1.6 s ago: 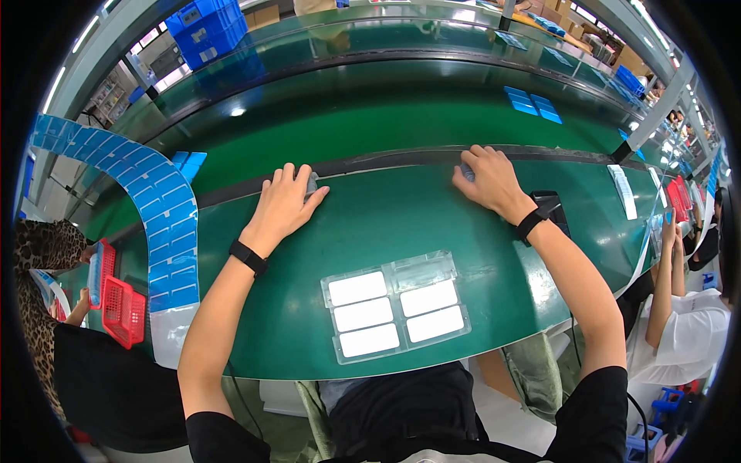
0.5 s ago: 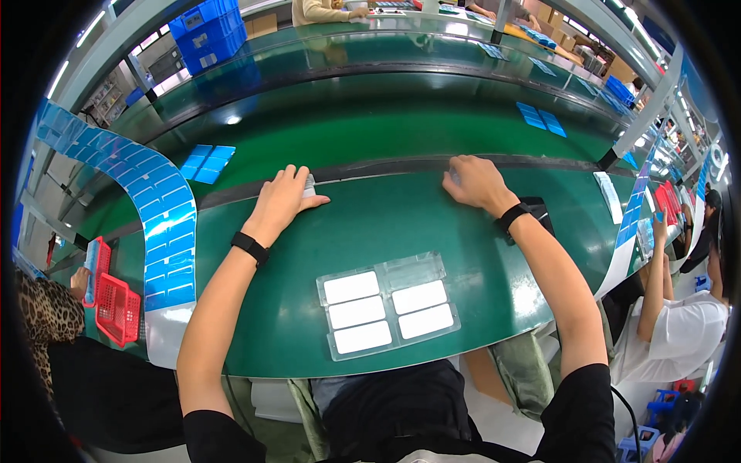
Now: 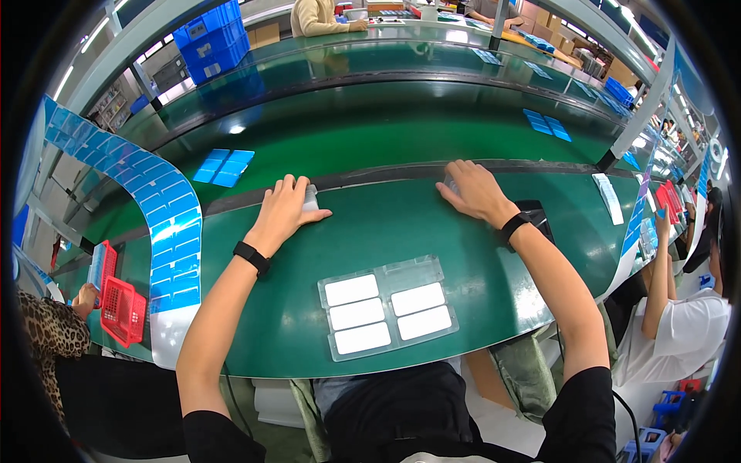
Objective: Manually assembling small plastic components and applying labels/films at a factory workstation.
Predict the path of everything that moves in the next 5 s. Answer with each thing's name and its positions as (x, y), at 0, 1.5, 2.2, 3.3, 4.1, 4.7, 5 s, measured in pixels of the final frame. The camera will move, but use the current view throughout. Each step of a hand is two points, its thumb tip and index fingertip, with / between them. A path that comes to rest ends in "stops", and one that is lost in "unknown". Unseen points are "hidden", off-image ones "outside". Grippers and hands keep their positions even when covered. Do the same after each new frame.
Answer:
stack of white plastic plates: (452, 184) (467, 193) (468, 191) (408, 248) (362, 252) (372, 260) (372, 265)
single white plastic plate: hidden (481, 215) (481, 215) (481, 215) (479, 220) (400, 262) (383, 270)
left hand: (325, 214)/(304, 187) (311, 223)/(302, 180) (322, 213)/(308, 164) (416, 224)/(409, 203) (357, 209)/(362, 227) (360, 221)/(384, 236) (367, 239)/(379, 236)
right hand: (441, 186)/(452, 174) (480, 221)/(464, 183) (475, 205)/(468, 182) (406, 259)/(396, 238) (482, 221)/(479, 210) (394, 254)/(400, 247) (377, 269)/(392, 249)

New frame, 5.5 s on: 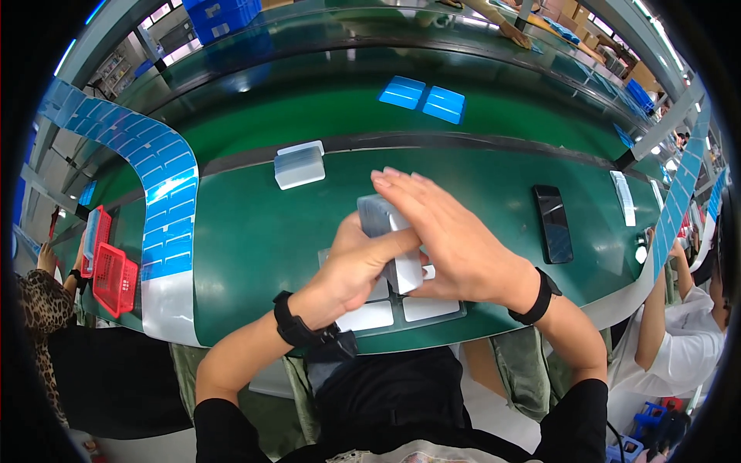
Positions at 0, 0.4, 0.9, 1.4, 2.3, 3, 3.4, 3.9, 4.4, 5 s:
stack of white plastic plates: (389, 241) (395, 259) (415, 258) (438, 265) (487, 209) hidden hidden hidden (462, 159) (468, 156)
left hand: (421, 222)/(414, 216) (424, 267)/(420, 240) (427, 282)/(435, 242) (425, 262)/(423, 225) (343, 170)/(302, 151) (346, 175)/(309, 145) stops
right hand: (408, 284)/(385, 178) (408, 305)/(372, 206) (422, 293)/(392, 211) (432, 298)/(428, 209) (480, 232)/(490, 174) (466, 159)/(433, 147) (465, 161)/(425, 158) (470, 167)/(427, 164) (489, 175)/(442, 153) (474, 172)/(458, 126)

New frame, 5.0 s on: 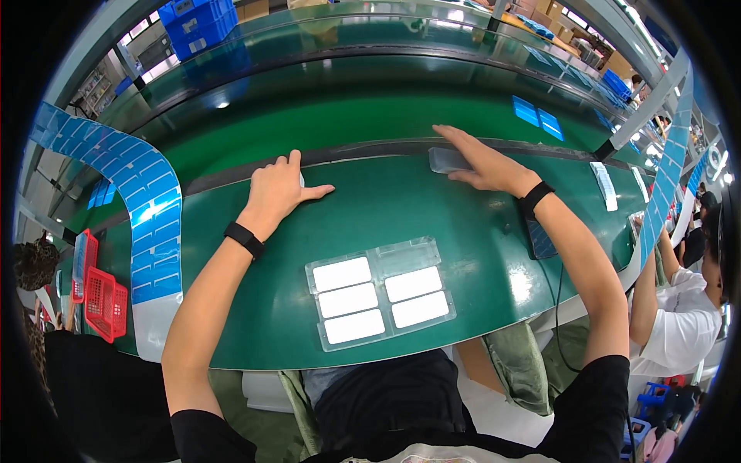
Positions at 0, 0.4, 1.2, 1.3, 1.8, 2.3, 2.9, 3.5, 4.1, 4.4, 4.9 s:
stack of white plastic plates: (298, 181) (298, 181) (298, 181) (298, 181) (298, 181) (298, 181) (298, 181) (299, 182) (291, 184) (306, 182) (321, 190)
left hand: (327, 190)/(290, 160) (327, 191)/(289, 161) (329, 191)/(290, 158) (327, 191)/(289, 160) (328, 191)/(289, 160) (326, 190)/(289, 161) (329, 190)/(290, 159) (328, 190)/(290, 160) (302, 132)/(298, 161) (262, 135)/(312, 155) (326, 199)/(314, 177)
right hand: (454, 176)/(435, 132) (453, 173)/(440, 143) (457, 157)/(451, 134) (463, 165)/(454, 136) (459, 165)/(436, 140) (463, 172)/(436, 139) (465, 168)/(443, 135) (468, 176)/(444, 141) (371, 203)/(367, 147) (307, 217)/(321, 164) (342, 206)/(328, 173)

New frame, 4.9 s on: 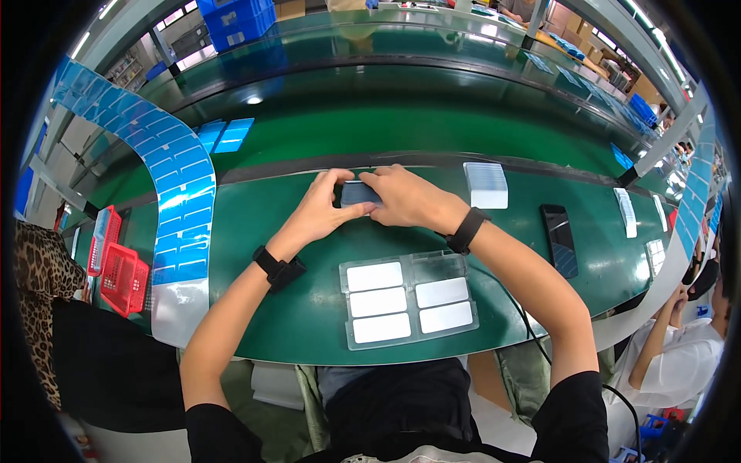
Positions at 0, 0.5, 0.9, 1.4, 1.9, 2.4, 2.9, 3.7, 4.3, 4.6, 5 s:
stack of white plastic plates: (360, 193) (349, 178) (352, 172) (355, 177) stops
left hand: (362, 203)/(350, 180) (342, 191)/(336, 163) (345, 189)/(335, 156) (338, 174)/(320, 146) (429, 218)/(456, 229) (462, 448)/(450, 431) (438, 431)/(492, 385) (364, 325)/(371, 325) (346, 177)/(339, 158) (365, 188)/(350, 146) (369, 194)/(358, 147)
right hand: (377, 211)/(365, 178) (365, 190)/(364, 161) (365, 188)/(368, 156) (393, 214)/(397, 171) (332, 353)/(320, 326) (385, 373)/(349, 346) outside (651, 171)/(652, 163) (493, 172)/(500, 156) (462, 187)/(479, 159) (464, 186)/(482, 156)

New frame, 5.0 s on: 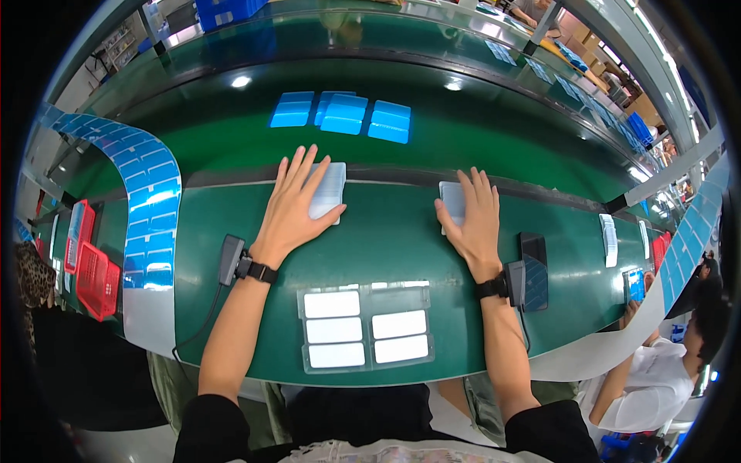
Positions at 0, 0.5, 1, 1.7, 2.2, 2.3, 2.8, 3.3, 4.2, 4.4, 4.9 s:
stack of white plastic plates: (456, 206) (449, 206) (451, 203) (452, 203) (452, 208) (454, 210) (458, 217) (458, 223) (463, 234) stops
stack of white plastic plates: (324, 192) (324, 193) (329, 191) (328, 195) (322, 205) (320, 209) (315, 219) (313, 218) (313, 225) stops
clear tray with five white plates: (365, 328) (365, 328) (365, 328) (365, 328) (365, 328) (365, 328) (365, 328) (365, 328) (364, 327) (364, 327) (391, 333)
left hand: (338, 207)/(329, 156) (346, 209)/(334, 158) (344, 208)/(330, 159) (345, 208)/(334, 163) (339, 221)/(325, 175) (339, 227)/(323, 179) (333, 239)/(317, 197) (329, 244)/(316, 199) (331, 245)/(324, 201) (326, 246)/(321, 201) (332, 241)/(321, 198)
right hand: (440, 204)/(464, 173) (438, 205)/(455, 175) (439, 201)/(458, 171) (441, 205)/(456, 177) (438, 212)/(458, 179) (437, 216)/(459, 182) (445, 229)/(463, 196) (446, 232)/(466, 198) (368, 306)/(365, 279) (370, 312)/(364, 282) (404, 315)/(402, 282)

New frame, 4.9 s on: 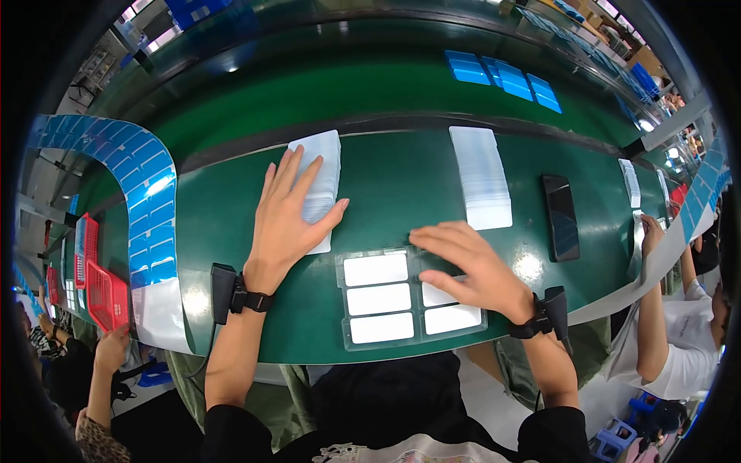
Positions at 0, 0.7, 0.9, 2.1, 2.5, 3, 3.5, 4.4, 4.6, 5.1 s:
stack of white plastic plates: (482, 177) (476, 180) (478, 184) (490, 204) (493, 214) (495, 220) stops
stack of white plastic plates: (313, 188) (309, 196) (309, 201) (303, 224) (299, 230) (300, 234) (297, 240) stops
left hand: (339, 203)/(321, 159) (348, 185)/(321, 138) (342, 193)/(317, 147) (333, 246)/(308, 197) (333, 266)/(308, 213) (340, 281)/(309, 223) (296, 290)/(291, 249) (286, 352)/(288, 336) (270, 356)/(269, 336) (253, 343)/(255, 326)
right hand: (426, 275)/(421, 238) (468, 172)/(475, 140) (476, 181)/(481, 147) (493, 230)/(503, 187) (497, 252)/(510, 208) (499, 265)/(512, 222) (533, 264)/(532, 228) (530, 316)/(527, 301) (517, 329)/(529, 299) (530, 329)/(536, 309)

